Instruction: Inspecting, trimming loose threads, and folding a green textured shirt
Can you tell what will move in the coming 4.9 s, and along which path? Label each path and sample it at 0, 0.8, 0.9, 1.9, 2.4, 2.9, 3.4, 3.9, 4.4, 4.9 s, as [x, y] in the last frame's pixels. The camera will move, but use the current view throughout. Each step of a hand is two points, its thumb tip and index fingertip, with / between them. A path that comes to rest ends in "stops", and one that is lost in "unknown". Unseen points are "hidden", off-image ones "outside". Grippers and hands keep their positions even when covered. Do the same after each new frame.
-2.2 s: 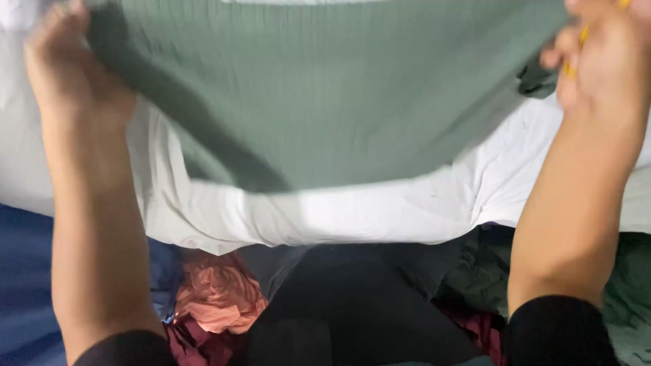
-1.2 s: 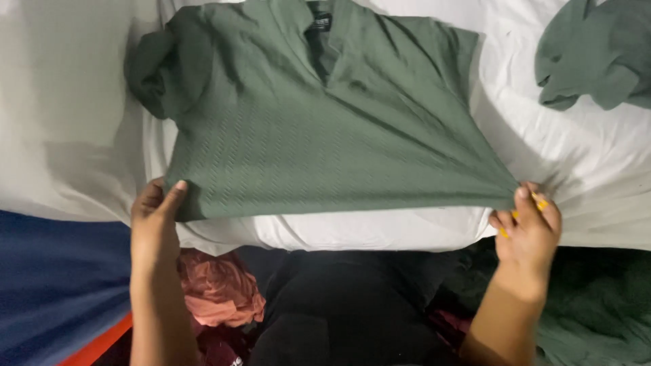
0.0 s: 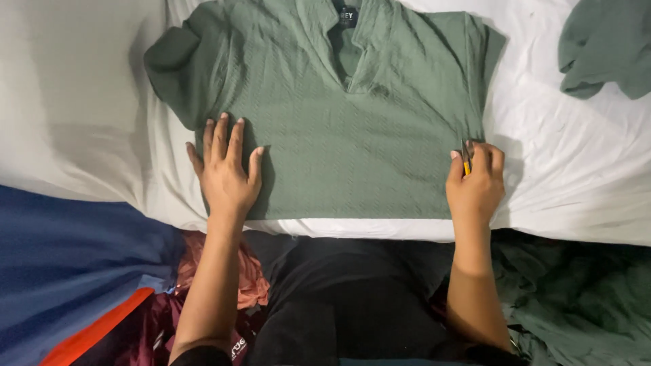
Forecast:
yellow thread snips: [466, 161] [420, 158] [417, 161] [492, 131] [482, 191] [457, 179] [457, 90] [457, 88] [458, 85] [360, 57]
left hand: [258, 147]/[241, 122] [213, 96]/[213, 100] [229, 130]/[225, 136] [319, 229]/[325, 192] [287, 204]/[300, 188] [298, 239]/[305, 222] [289, 35]/[288, 26] [274, 27]/[276, 28] [156, 19]/[170, 30] [281, 45]/[275, 13]
right hand: [454, 153]/[471, 148] [418, 145]/[414, 145] [417, 145]/[413, 146] [465, 134]/[473, 134] [454, 191]/[494, 160] [433, 164]/[441, 154] [448, 79]/[436, 77] [444, 80]/[433, 82] [442, 80]/[433, 83] [346, 48]/[344, 46]

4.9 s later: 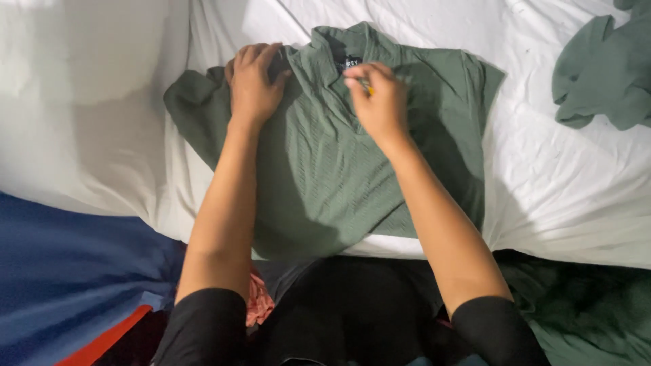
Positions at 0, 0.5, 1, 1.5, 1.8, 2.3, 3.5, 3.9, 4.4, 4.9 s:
green textured collared shirt: [346, 147] [345, 143] [344, 142] [344, 142] [344, 144] [342, 140] [387, 54] [359, 141] [352, 158] [352, 158]
yellow thread snips: [365, 86] [311, 68] [303, 67] [348, 67] [407, 173] [472, 158] [503, 186] [513, 195] [418, 196] [354, 194]
left hand: [286, 74]/[280, 43] [289, 75]/[283, 52] [292, 71]/[283, 66] [288, 71]/[283, 65] [295, 69]/[284, 59] [298, 80]/[268, 72] [166, 71]/[175, 34] [277, 216]/[273, 186] [322, 197]/[319, 183] [342, 255]/[327, 258]
right hand: [351, 78]/[349, 76] [307, 61]/[313, 61] [299, 68]/[306, 65] [334, 59]/[334, 70] [383, 165]/[392, 183] [444, 156]/[452, 143] unknown

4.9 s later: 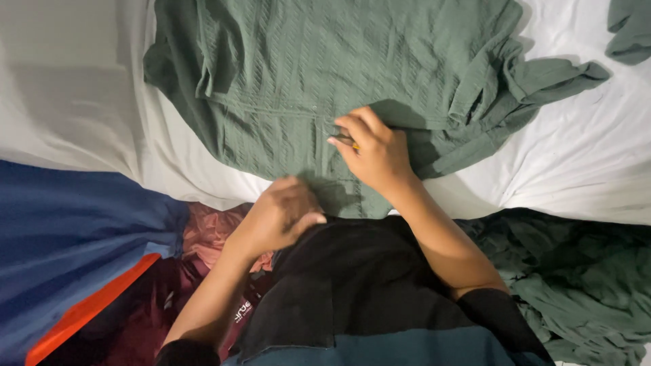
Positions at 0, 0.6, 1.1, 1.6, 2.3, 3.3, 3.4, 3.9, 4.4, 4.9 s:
green textured collared shirt: [336, 91] [336, 91] [336, 91] [336, 91] [347, 92] [351, 87] [349, 87] [377, 87] stops
yellow thread snips: [349, 142] [439, 196] [378, 155] [318, 113] [447, 241] [557, 122] [546, 117] [550, 128] [427, 148] [472, 67]
left hand: [330, 210]/[314, 211] [328, 124]/[324, 122] [291, 215]/[292, 217] [281, 184]/[279, 183] [308, 100]/[305, 101] [175, 107]/[170, 103] [161, 106]/[160, 105] [253, 98]/[247, 95] [320, 140]/[315, 103] [279, 139]/[301, 119]
right hand: [337, 139]/[338, 126] [420, 179]/[418, 182] [365, 149]/[363, 147] [324, 108]/[321, 104] [427, 227]/[427, 237] [531, 104]/[547, 114] [519, 109]/[532, 116] [525, 118]/[564, 107] [405, 137]/[423, 120] [460, 60]/[471, 63]

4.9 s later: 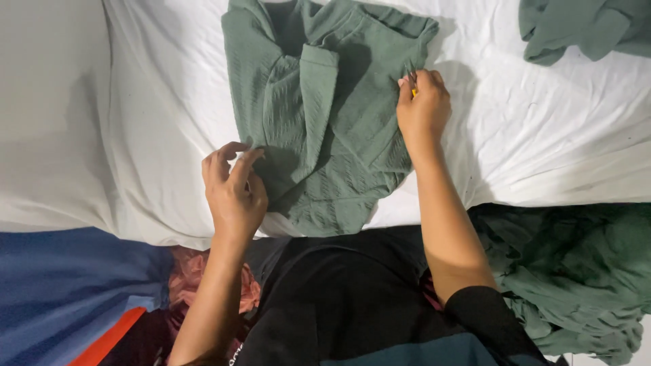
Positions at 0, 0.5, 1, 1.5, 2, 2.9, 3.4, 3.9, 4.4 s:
green textured collared shirt: [328, 112] [328, 112] [328, 112] [328, 112] [328, 112] [328, 112] [331, 112] [324, 77] [315, 120]
yellow thread snips: [413, 85] [441, 111] [444, 227] [392, 115] [382, 169] [412, 90] [429, 46] [477, 66] [428, 128]
left hand: [246, 172]/[263, 150] [371, 81]/[375, 60] [370, 79]/[369, 81] [281, 247]/[278, 245] [290, 158]/[275, 127] [282, 164]/[260, 131] [260, 45]/[226, 32] [188, 79]/[189, 71] [243, 149]/[230, 116]
right hand: [402, 80]/[411, 82] [436, 96]/[430, 100] [417, 226]/[421, 229] [365, 116]/[370, 95] [359, 164]/[360, 156] [394, 206]/[398, 225] [393, 53]/[416, 49] [441, 74]/[457, 64] [399, 125]/[420, 96]

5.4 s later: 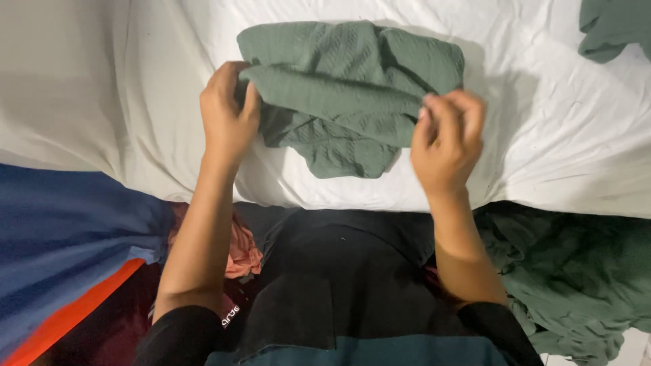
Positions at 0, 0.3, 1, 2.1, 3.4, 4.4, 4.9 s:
green textured collared shirt: [348, 94] [358, 93] [353, 96] [347, 72] [348, 76] [335, 77] [341, 85]
yellow thread snips: [363, 135] [332, 143] [463, 65] [480, 139] [313, 50] [354, 105] [338, 103]
left hand: [251, 84]/[250, 69] [263, 104]/[263, 80] [252, 67]/[230, 33] [235, 125]/[221, 100] [265, 88]/[259, 61] [257, 41]/[259, 50] [276, 71]/[280, 71]
right hand: [427, 110]/[421, 102] [334, 131]/[328, 125] [426, 73]/[450, 45] [452, 132]/[467, 126] [304, 47]/[314, 53] [328, 88]/[327, 82] [310, 77]/[311, 79]

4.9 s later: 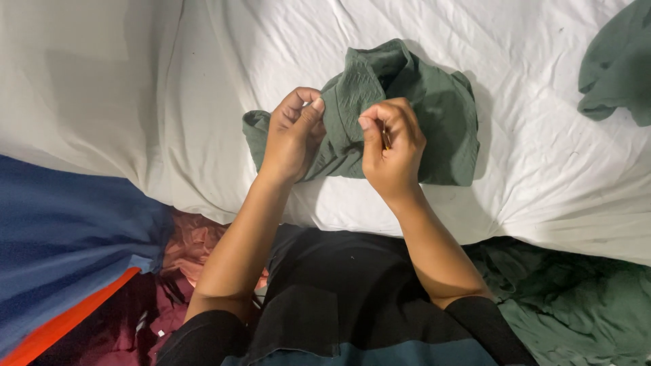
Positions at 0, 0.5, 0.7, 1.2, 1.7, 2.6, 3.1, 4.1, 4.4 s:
green textured collared shirt: [376, 120] [374, 123] [377, 120] [380, 123] [378, 123] [385, 118] [389, 125] [383, 113] [380, 109]
yellow thread snips: [386, 139] [376, 143] [372, 142] [363, 141] [388, 188] [407, 174] [393, 191] [428, 59] [454, 69]
left hand: [319, 102]/[321, 102] [323, 105]/[322, 107] [321, 103]/[320, 104] [327, 115]/[326, 113] [323, 121]/[336, 114] [301, 114]/[294, 94] [369, 128]/[365, 99] [336, 59]/[346, 50] [303, 58]/[306, 63]
right hand: [363, 114]/[362, 115] [363, 125]/[360, 131] [360, 178]/[365, 191] [351, 119]/[351, 120] [364, 181]/[359, 189] [385, 166]/[393, 147] [392, 181]/[388, 180] [402, 54]/[426, 55] [441, 54]/[448, 52]

